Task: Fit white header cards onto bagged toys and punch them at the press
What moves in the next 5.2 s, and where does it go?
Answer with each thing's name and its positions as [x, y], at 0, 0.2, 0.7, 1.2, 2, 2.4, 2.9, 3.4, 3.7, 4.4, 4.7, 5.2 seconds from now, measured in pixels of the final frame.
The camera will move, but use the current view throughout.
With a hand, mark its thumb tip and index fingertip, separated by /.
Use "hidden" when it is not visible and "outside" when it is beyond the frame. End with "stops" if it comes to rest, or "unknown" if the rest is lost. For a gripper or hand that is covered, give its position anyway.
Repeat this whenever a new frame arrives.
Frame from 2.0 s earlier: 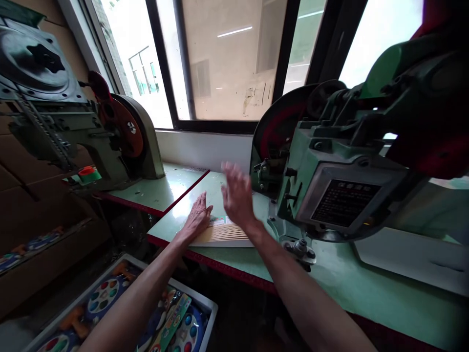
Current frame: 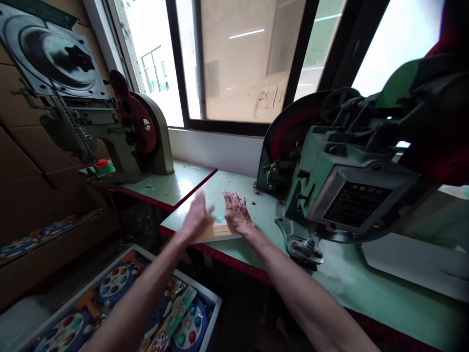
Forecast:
bunch of white header cards: [218, 230] [221, 228] [217, 231] [238, 260] [434, 264] [423, 262] [428, 267] [423, 267] [428, 270] [445, 275] stops
left hand: [211, 201]/[204, 186] [213, 209]/[208, 195] [212, 209]/[212, 213] unknown
right hand: [229, 205]/[220, 193] [227, 186]/[220, 170] [228, 234]/[226, 218] [288, 249]/[279, 248] outside outside [439, 269]/[419, 227] [417, 272]/[392, 228] [427, 271]/[404, 221] outside [450, 193]/[467, 197] [454, 191]/[467, 196]

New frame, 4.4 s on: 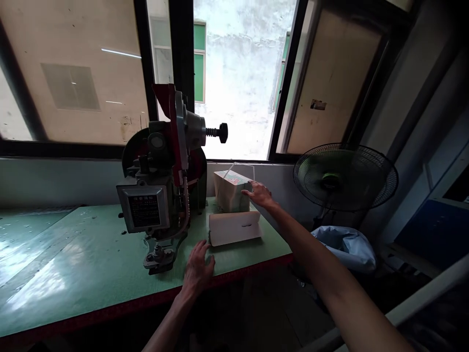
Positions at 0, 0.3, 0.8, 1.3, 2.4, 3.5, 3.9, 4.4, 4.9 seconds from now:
bunch of white header cards: hidden hidden [229, 177] hidden [122, 338] [53, 284] [64, 281] [69, 283] [53, 290]
left hand: [211, 256]/[212, 246] [210, 257]/[212, 246] [210, 258]/[212, 248] [208, 257]/[211, 248] outside/[111, 333] outside/[21, 278] [46, 283]/[52, 268] [61, 290]/[67, 275] [36, 264]/[40, 247]
right hand: [242, 191]/[248, 182] [231, 186]/[239, 186] [233, 184]/[240, 185] unknown

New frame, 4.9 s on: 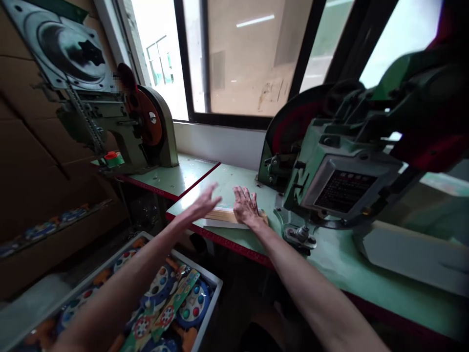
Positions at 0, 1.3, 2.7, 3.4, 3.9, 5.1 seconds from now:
bunch of white header cards: [223, 218] [229, 221] [222, 216] [214, 220] [220, 217] [284, 285]
left hand: [221, 198]/[219, 186] [226, 188]/[221, 175] [218, 211]/[227, 205] [211, 191]/[208, 181] [210, 203]/[209, 189] [251, 270]/[243, 245]
right hand: [236, 205]/[230, 192] [240, 205]/[236, 191] [229, 214]/[223, 217] [231, 201]/[225, 187] [215, 195]/[209, 181] [343, 276]/[337, 276]

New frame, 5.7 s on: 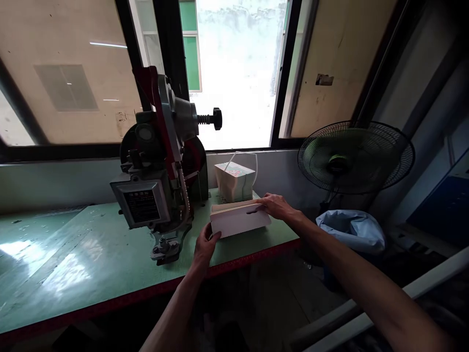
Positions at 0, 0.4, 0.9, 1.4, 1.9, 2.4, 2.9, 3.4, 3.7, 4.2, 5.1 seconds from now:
bunch of white header cards: hidden hidden hidden hidden hidden hidden hidden [229, 169] [232, 165] [266, 190] [35, 315]
left hand: [218, 231]/[214, 222] [223, 234]/[218, 224] [227, 233]/[221, 223] [225, 235]/[219, 223] [228, 236]/[218, 220] [217, 235]/[203, 223] [214, 240]/[205, 225] [214, 241]/[209, 228] [212, 239]/[210, 230] [222, 244]/[217, 232] outside/[7, 322]
right hand: [258, 207]/[254, 203] [256, 207]/[254, 202] [234, 224]/[226, 200] [233, 225]/[226, 201] [255, 216]/[258, 207] [257, 195]/[257, 193] [232, 177]/[239, 177] [234, 177]/[239, 178] [241, 166]/[247, 167] [299, 181]/[300, 198] [64, 305]/[58, 282]

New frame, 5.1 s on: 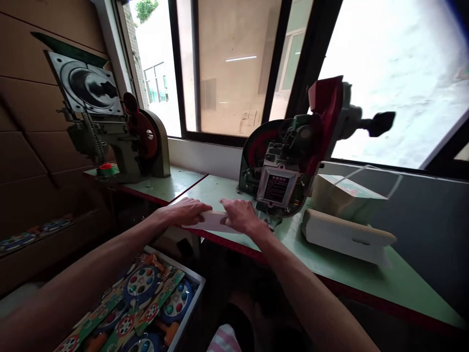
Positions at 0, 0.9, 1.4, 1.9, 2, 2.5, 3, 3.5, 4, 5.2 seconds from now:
bunch of white header cards: [213, 221] [212, 210] [213, 216] [216, 219] [213, 220] [218, 219] [212, 217] [210, 219] stops
left hand: [202, 221]/[206, 217] [207, 197]/[206, 187] [211, 210]/[210, 207] [210, 222]/[212, 208] [210, 214]/[213, 203] [210, 202]/[205, 193] [211, 198]/[209, 188] [209, 193]/[204, 181] [198, 199]/[197, 198] [212, 222]/[209, 204]
right hand: [222, 224]/[219, 210] [217, 210]/[216, 204] [217, 210]/[215, 206] [214, 189]/[213, 178] [215, 199]/[213, 188] [218, 183]/[216, 170] [219, 193]/[214, 184] [222, 203]/[218, 194] [218, 214]/[216, 210] [213, 194]/[210, 184]

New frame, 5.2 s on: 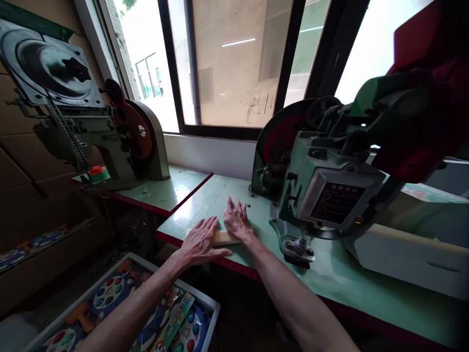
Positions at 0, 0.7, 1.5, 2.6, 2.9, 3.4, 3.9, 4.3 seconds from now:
bunch of white header cards: [222, 238] [224, 230] [228, 255] [435, 266] [436, 269] [457, 308] [448, 309] [434, 275]
left hand: [229, 244]/[222, 216] [203, 223]/[203, 202] [198, 241]/[200, 235] [387, 264]/[358, 238] [397, 274]/[379, 252] [384, 266]/[379, 260] [388, 268]/[375, 250] [392, 264]/[378, 248]

